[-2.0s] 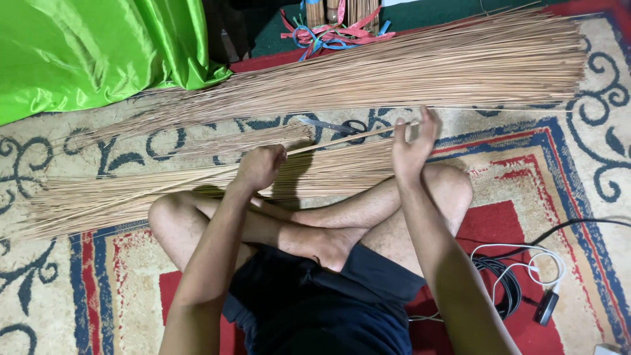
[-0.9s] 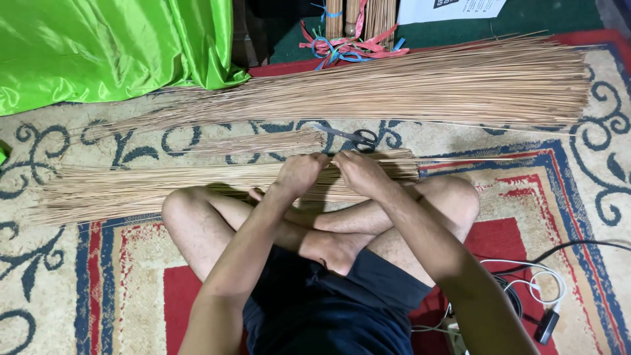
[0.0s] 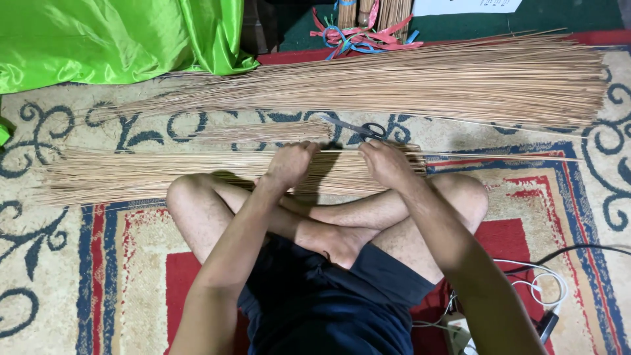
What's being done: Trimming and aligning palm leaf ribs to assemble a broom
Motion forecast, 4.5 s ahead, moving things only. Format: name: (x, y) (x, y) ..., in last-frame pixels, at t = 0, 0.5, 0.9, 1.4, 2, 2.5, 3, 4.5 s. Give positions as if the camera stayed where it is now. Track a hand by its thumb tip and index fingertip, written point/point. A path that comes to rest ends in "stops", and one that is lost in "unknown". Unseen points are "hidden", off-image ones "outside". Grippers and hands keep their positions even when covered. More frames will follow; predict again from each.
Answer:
black-handled scissors: (360, 129) (360, 129) (360, 129) (360, 129) (360, 129) (360, 129) (357, 130) (290, 119)
small bunch of palm leaf ribs: (347, 151) (352, 160) (355, 151) (359, 155) (355, 157) (368, 156) (359, 163) (343, 151)
left hand: (309, 159)/(312, 155) (312, 168)/(318, 164) (276, 159)/(280, 157) (280, 166)/(283, 164) (268, 158)/(276, 143) (274, 142)/(274, 131) (280, 146)/(279, 136) (284, 142)/(280, 130)
right hand: (363, 156)/(361, 155) (347, 165)/(346, 164) (346, 160)/(344, 159) (361, 160)/(355, 163) (300, 155)/(298, 159) (304, 148)/(301, 155) (374, 143)/(376, 132) (300, 127)/(307, 112)

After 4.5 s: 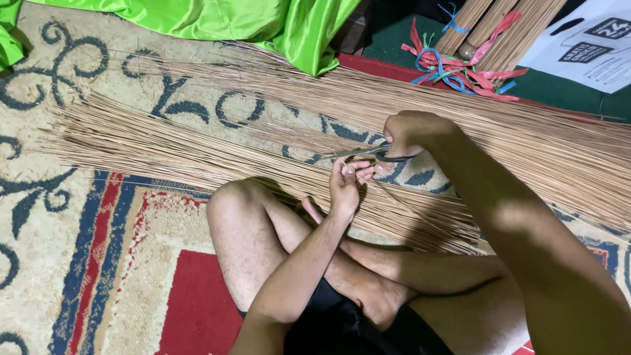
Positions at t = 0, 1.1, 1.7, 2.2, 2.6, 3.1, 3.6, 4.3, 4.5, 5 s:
black-handled scissors: (373, 152) (365, 159) (402, 148) (403, 159) stops
small bunch of palm leaf ribs: (414, 202) (416, 208) (433, 221) (439, 230) (463, 231) (465, 229) (411, 202) (366, 190) (339, 185) (311, 180)
left hand: (349, 168)/(348, 152) (350, 174)/(353, 167) (348, 172)/(349, 165) (347, 171)/(348, 166) (312, 147)/(312, 140) (378, 202)/(404, 167) (342, 193)/(343, 191) (356, 211)/(365, 195) (334, 195)/(331, 187) (341, 202)/(349, 198)
right hand: (387, 169)/(395, 151) (374, 172)/(385, 155) (417, 169)/(423, 162) (419, 170)/(425, 162) (423, 208)/(413, 206) (413, 208)/(408, 210) (436, 215)/(431, 212) (418, 214)/(414, 210) (431, 216)/(428, 208) (422, 222)/(417, 216)

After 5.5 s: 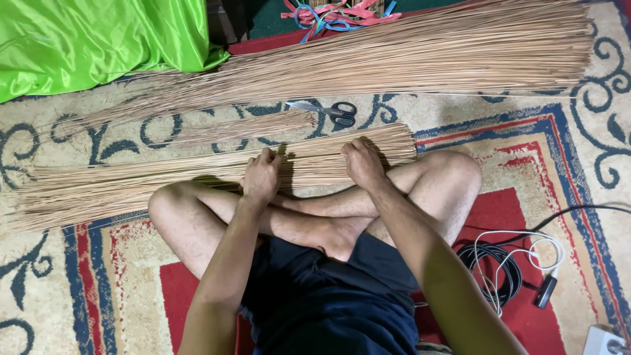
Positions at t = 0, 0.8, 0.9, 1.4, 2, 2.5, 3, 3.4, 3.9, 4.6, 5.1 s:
small bunch of palm leaf ribs: hidden hidden hidden hidden hidden hidden hidden hidden (294, 94) (296, 126) (311, 133)
left hand: (275, 170)/(280, 164) (277, 167)/(280, 161) (278, 167)/(280, 160) (290, 165)/(282, 147) (293, 168)/(283, 148) (289, 161)/(279, 139) (254, 110)/(251, 103) (250, 98)/(250, 95) (249, 94)/(251, 95) (255, 138)/(251, 139) (304, 141)/(306, 138)
right hand: (347, 157)/(344, 152) (350, 156)/(349, 152) (350, 155)/(349, 148) (413, 96)/(420, 121) (402, 102)/(413, 125) (375, 109)/(380, 106) (306, 101)/(305, 98) (302, 103)/(302, 99) (304, 106)/(306, 103) (323, 127)/(325, 124) (318, 138)/(319, 133)

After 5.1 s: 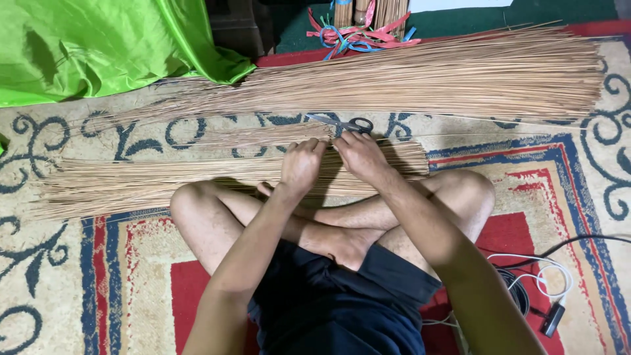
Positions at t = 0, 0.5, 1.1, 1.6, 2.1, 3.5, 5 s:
small bunch of palm leaf ribs: (329, 144) (311, 149) (283, 151) (268, 153) (267, 154) (266, 146) (270, 159)
left hand: (322, 151)/(324, 148) (278, 150)/(277, 151) (278, 153)/(279, 152) (315, 151)/(314, 153) (324, 154)/(326, 153) (311, 138)/(314, 137) (331, 163)/(330, 164)
right hand: (336, 149)/(337, 145) (375, 152)/(377, 148) (375, 155)/(377, 152) (397, 155)/(390, 150) (421, 154)/(415, 153) (436, 114)/(442, 109) (360, 158)/(357, 156)

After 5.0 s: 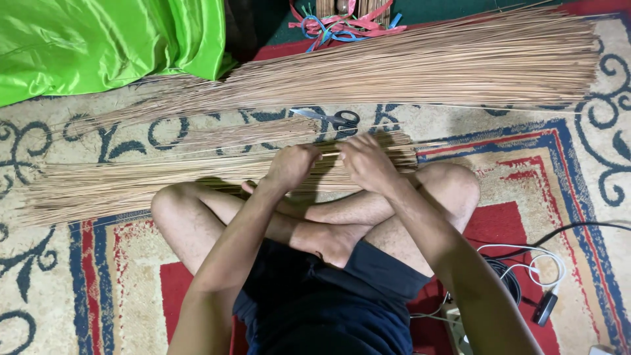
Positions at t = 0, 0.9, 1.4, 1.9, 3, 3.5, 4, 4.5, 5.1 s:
small bunch of palm leaf ribs: (251, 161) (299, 158) (331, 149) (352, 149) (358, 160) stops
left hand: (315, 163)/(315, 163) (316, 166)/(318, 162) (303, 164)/(305, 161) (289, 164)/(289, 161) (290, 165)/(289, 166) (304, 163)/(300, 151) (286, 147)/(285, 135) (265, 143)/(266, 133) (269, 146)/(272, 138)
right hand: (342, 157)/(340, 154) (335, 163)/(334, 162) (355, 158)/(352, 155) (382, 156)/(381, 156) (363, 162)/(360, 166) (345, 158)/(342, 162) (342, 157)/(341, 163) (343, 156)/(344, 163) (340, 160)/(338, 167)

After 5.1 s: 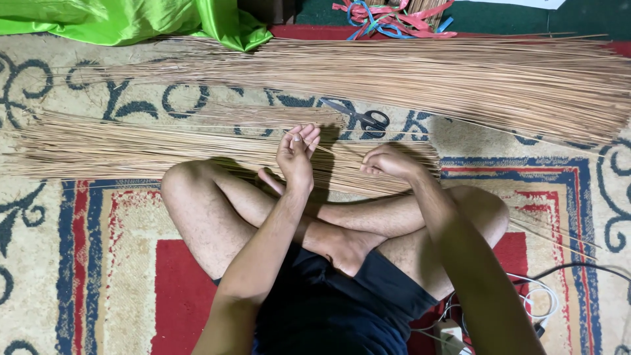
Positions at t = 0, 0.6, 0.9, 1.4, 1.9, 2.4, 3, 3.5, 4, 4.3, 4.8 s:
black-handled scissors: (359, 116) (357, 116) (363, 116) (359, 114) (332, 121) (326, 119) (322, 121) (327, 124) (330, 126) (326, 129) (322, 122)
small bunch of palm leaf ribs: (383, 165) (373, 169) (374, 168) (369, 169) (365, 172) (360, 170) (364, 172) (366, 174) stops
left hand: (295, 136)/(299, 128) (298, 141)/(303, 133) (300, 140)/(305, 133) (305, 140)/(311, 132) (309, 139)/(315, 133) (308, 137)/(315, 130) (310, 139)/(317, 132) stops
right hand: (366, 164)/(361, 171) (373, 132)/(375, 118) (377, 131)/(380, 119) (372, 131)/(379, 118) (343, 138)/(362, 123) (342, 133)/(355, 119) (344, 127)/(347, 117) (345, 135)/(347, 120) (343, 138)/(351, 123) (339, 142)/(348, 126) (339, 129)/(344, 118)

